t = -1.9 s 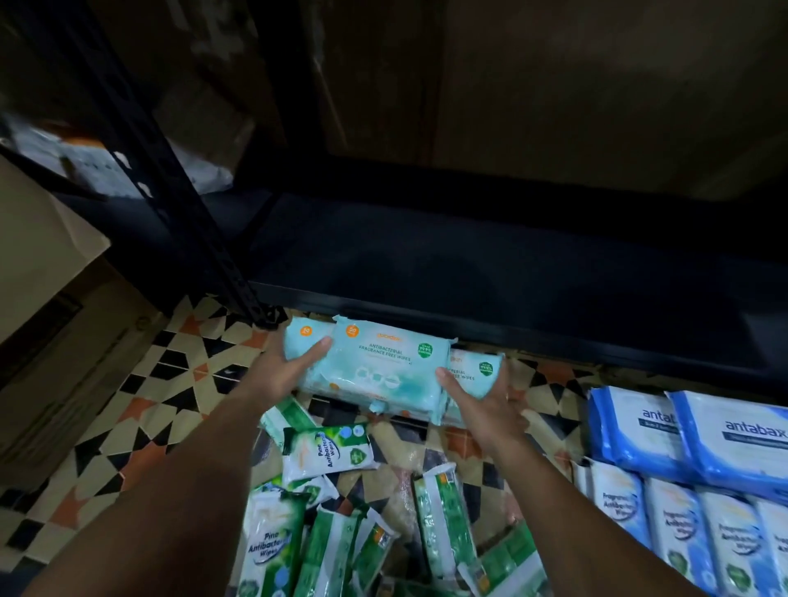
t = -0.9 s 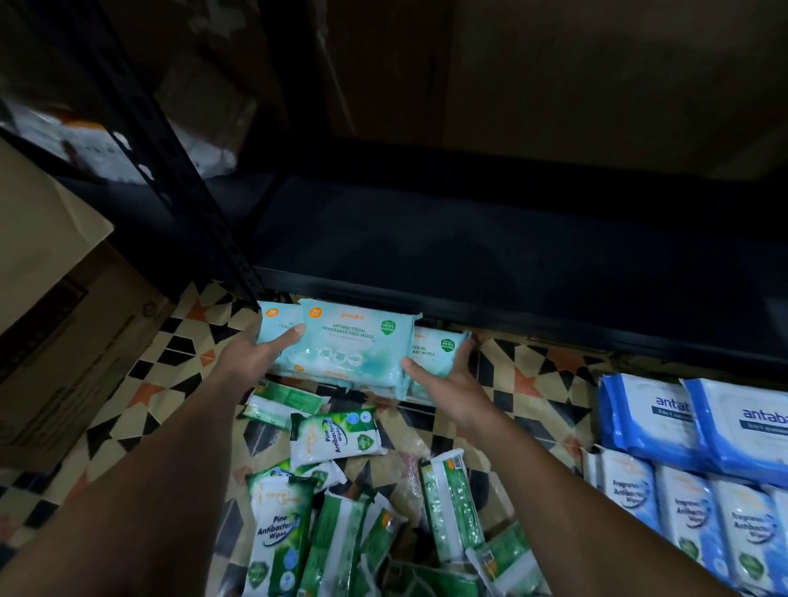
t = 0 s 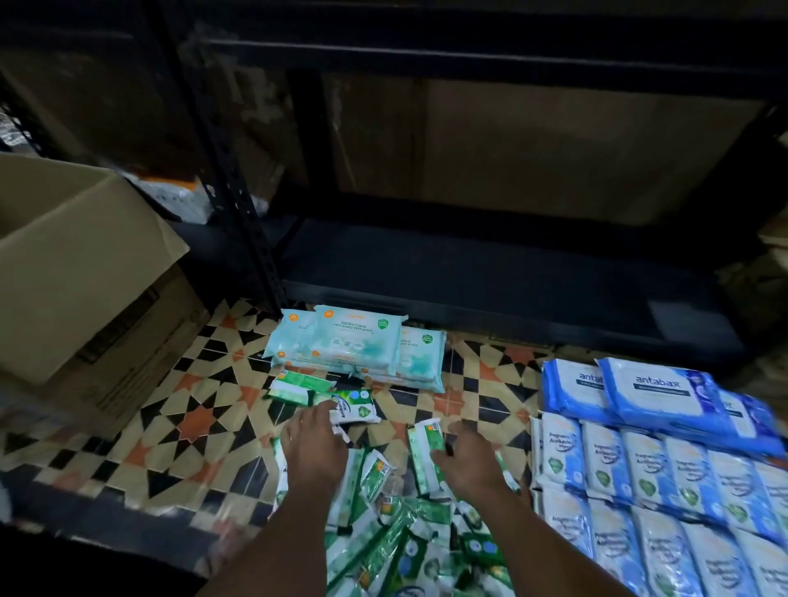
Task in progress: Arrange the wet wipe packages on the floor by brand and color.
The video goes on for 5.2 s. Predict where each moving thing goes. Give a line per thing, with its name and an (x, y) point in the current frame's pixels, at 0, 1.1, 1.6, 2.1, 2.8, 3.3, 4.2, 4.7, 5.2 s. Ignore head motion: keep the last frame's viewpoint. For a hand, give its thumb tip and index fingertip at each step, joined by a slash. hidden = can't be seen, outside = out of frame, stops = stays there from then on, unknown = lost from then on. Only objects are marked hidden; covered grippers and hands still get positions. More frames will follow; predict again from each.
small green wipe pack: (347, 407) (369, 406) (388, 423) (398, 414) (398, 413) (396, 404) stops
small green wipe pack: (428, 457) (441, 429) (426, 427) (430, 414) (432, 416) (430, 406) stops
small green wipe pack: (346, 486) (346, 486) hidden hidden hidden (345, 500) (395, 443) (402, 450) (356, 408)
small green wipe pack: (502, 474) (502, 474) (502, 474) (502, 474) (502, 474) (466, 494) (426, 449) (445, 453) (434, 436)
left hand: (336, 435)/(332, 402) (362, 390)/(340, 380) (373, 410)/(364, 389) (383, 403)/(379, 391) (383, 411)/(383, 406) (368, 446)/(332, 428) (401, 419)/(392, 411) (402, 435)/(389, 418) (349, 404)/(332, 406)
right hand: (430, 449)/(451, 428) (455, 437)/(438, 417) (432, 435)/(440, 410) (441, 425)/(442, 411) (457, 435)/(446, 410) (496, 503)/(462, 461) (436, 440)/(439, 417) (435, 459)/(439, 429) (421, 439)/(424, 424)

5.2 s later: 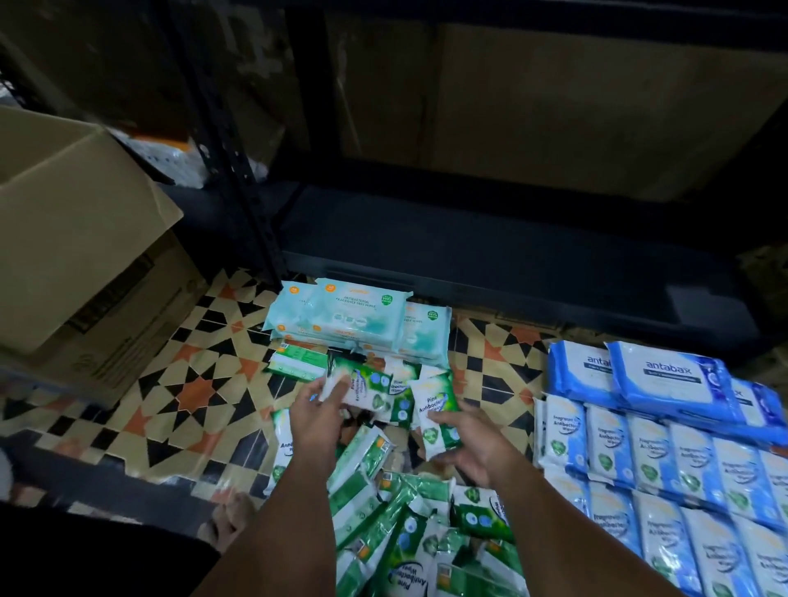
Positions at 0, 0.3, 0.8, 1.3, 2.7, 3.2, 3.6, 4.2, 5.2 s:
small green wipe pack: (357, 385) (336, 381) (342, 375) (335, 378) (326, 377) stops
small green wipe pack: (436, 415) (388, 388) (366, 376) (362, 379) (363, 385) stops
small green wipe pack: (299, 362) (299, 362) (299, 362) (299, 362) (283, 373) (334, 377) (340, 373) (265, 364) (257, 367)
small green wipe pack: (359, 458) (359, 458) (359, 458) (359, 458) (353, 460) (386, 404) (391, 396) (314, 371) (294, 366)
left hand: (349, 381)/(332, 382) (332, 351)/(315, 361) (336, 360)/(327, 344) (328, 366)/(319, 350) (285, 379)/(276, 356) (313, 352)/(334, 370) (340, 403)/(348, 369) (251, 336)/(249, 342) (288, 367)/(278, 342)
right hand: (422, 418)/(426, 402) (393, 391)/(405, 376) (361, 385)/(387, 365) (375, 388)/(390, 358) (385, 450)/(338, 426) (390, 425)/(389, 403) (378, 425)/(394, 388) (309, 349)/(319, 339) (361, 398)/(368, 362)

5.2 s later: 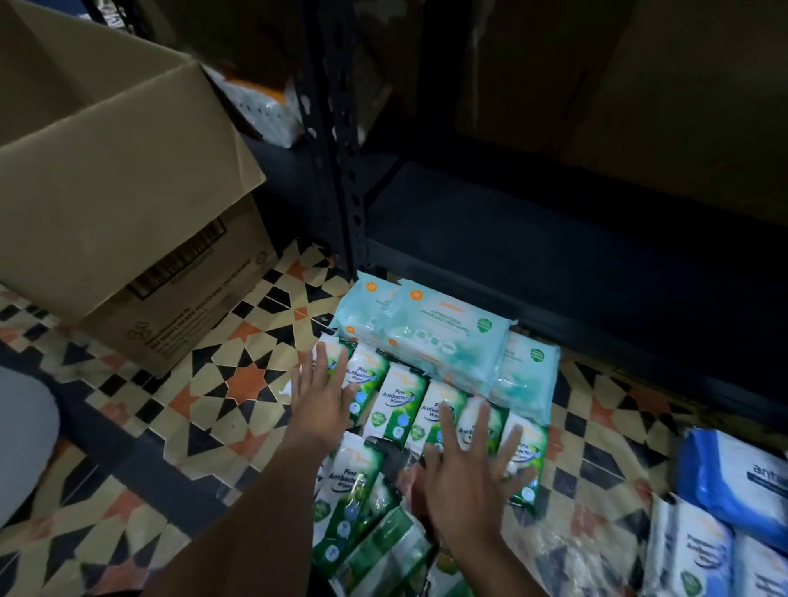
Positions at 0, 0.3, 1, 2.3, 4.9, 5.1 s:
small green wipe pack: hidden hidden hidden (511, 508) (477, 427) (477, 427)
small green wipe pack: hidden hidden hidden (584, 576) (525, 460) (525, 460)
small green wipe pack: hidden hidden hidden hidden outside (465, 596)
left hand: (352, 379)/(345, 344) (399, 416)/(383, 366) (387, 401)/(370, 362) (570, 543)/(499, 443) outside (472, 570)/(459, 532)
right hand: (432, 441)/(448, 398) (430, 447)/(457, 407) (418, 464)/(446, 413) (595, 550)/(543, 544) outside/(551, 571) outside/(575, 555)

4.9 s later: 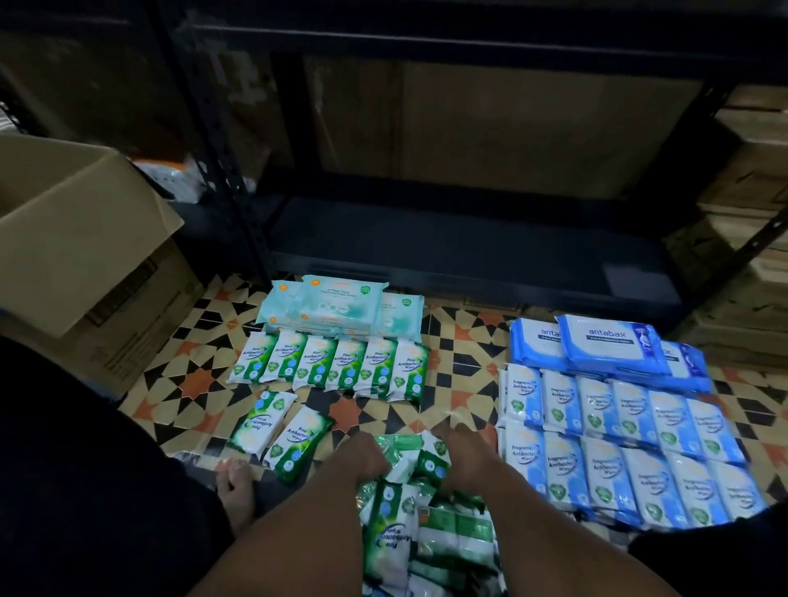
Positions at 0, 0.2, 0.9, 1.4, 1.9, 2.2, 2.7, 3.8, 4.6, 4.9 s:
small green wipe pack: (394, 457) (382, 455) (366, 411) (323, 390) (320, 367) (317, 358) stops
small green wipe pack: (431, 459) (434, 443) (426, 408) (387, 400) (348, 364) stops
small green wipe pack: (297, 442) (297, 442) (297, 442) hidden hidden hidden hidden (317, 432) (331, 406) (320, 363)
small green wipe pack: hidden hidden (392, 456) (392, 456) (392, 456) (392, 456) (392, 456) (392, 456) (378, 423) (377, 375)
left hand: (382, 463)/(375, 466) (381, 434)/(374, 424) (365, 387)/(357, 387) (311, 375)/(295, 380) (302, 343)/(294, 341) (307, 342)/(294, 335) (312, 342)/(305, 329) (313, 407)/(311, 386) (329, 433)/(306, 380) (329, 387)/(289, 345)
right hand: (440, 489)/(436, 427) (422, 474)/(446, 410) (430, 419)/(428, 416) (386, 414)/(394, 398) (349, 365)/(366, 349) (328, 376)/(349, 348) (336, 390)/(345, 368) (384, 415)/(368, 408) (377, 443)/(374, 400) (384, 393)/(383, 367)

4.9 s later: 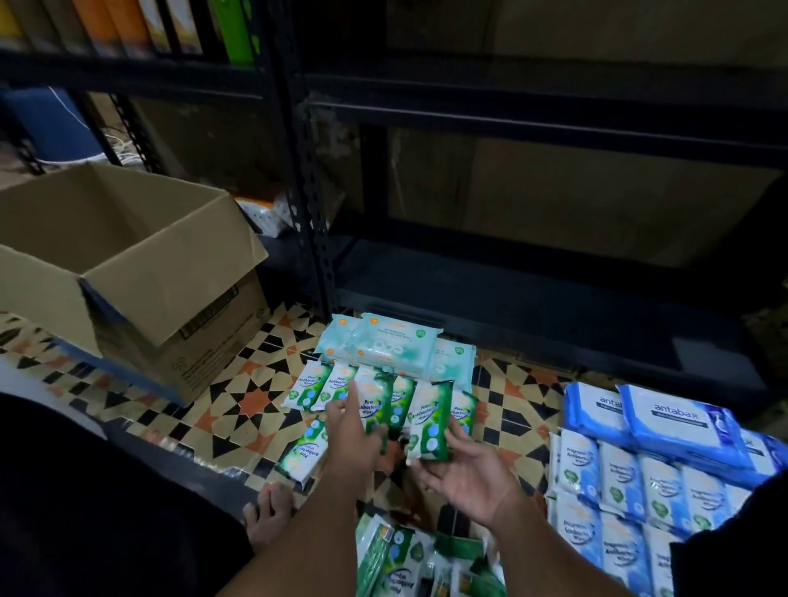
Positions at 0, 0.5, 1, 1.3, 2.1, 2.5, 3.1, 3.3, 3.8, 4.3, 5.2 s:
small green wipe pack: (373, 400) (323, 383) (314, 372) (313, 374) (306, 379) stops
small green wipe pack: (430, 421) (384, 419) (339, 381) stops
small green wipe pack: (305, 449) (305, 449) (305, 449) (305, 449) (321, 430) (325, 438) (330, 442) (351, 447) (318, 424) (279, 435) (285, 424)
small green wipe pack: (372, 550) (372, 550) (372, 550) (372, 550) (372, 550) (356, 560) (380, 506) (389, 492) (381, 477) (324, 446) (310, 441)
left hand: (381, 425)/(347, 378) (329, 404)/(301, 369) (311, 388)/(303, 366) (312, 382)/(308, 372) (323, 431)/(304, 409) (322, 458)/(314, 418) (349, 442)/(320, 424) (362, 451)/(327, 433) (323, 422)/(281, 417) (279, 410)/(267, 410) (282, 426)/(276, 420)
right hand: (437, 440)/(436, 414) (374, 420)/(399, 406) (334, 388)/(350, 370) (339, 387)/(350, 363) (374, 472)/(369, 456) (365, 570)/(362, 505) (404, 509)/(390, 495) (417, 502)/(401, 484) (395, 484)/(395, 467) (337, 441)/(323, 414) (304, 482)/(319, 444)

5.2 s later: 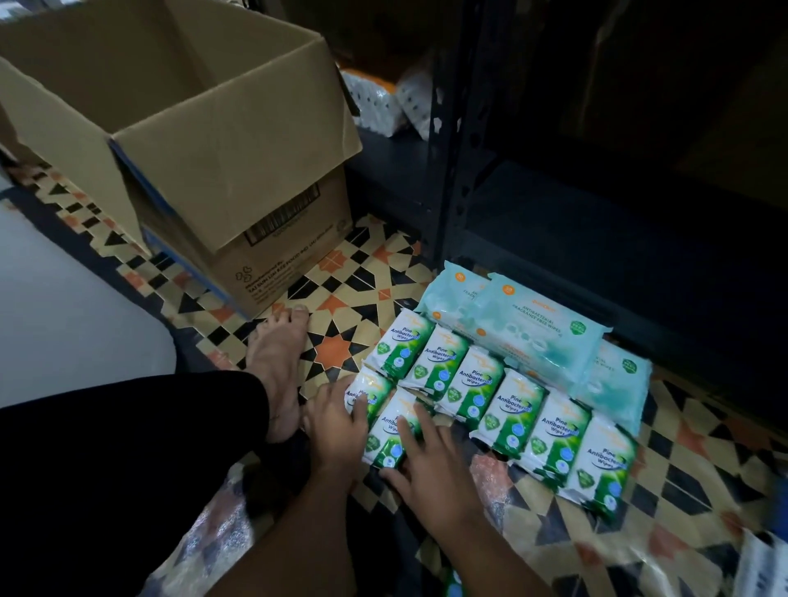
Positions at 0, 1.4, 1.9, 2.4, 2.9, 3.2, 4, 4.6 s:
small green wipe pack: hidden (482, 593) outside (517, 526) (527, 570) (513, 555) (440, 457) (433, 452)
small green wipe pack: hidden outside outside outside outside outside (471, 491) (467, 486)
left hand: (362, 399)/(355, 385) outside/(470, 544) outside/(490, 542) (526, 522)/(489, 476) (564, 521)/(510, 476) (535, 515)/(508, 473) (442, 445)/(435, 423) (435, 440)/(428, 421)
right hand: (380, 482)/(402, 433) outside outside/(556, 577) (646, 592)/(616, 590) outside (601, 596)/(596, 583) (472, 494)/(488, 489) (479, 492)/(500, 499)

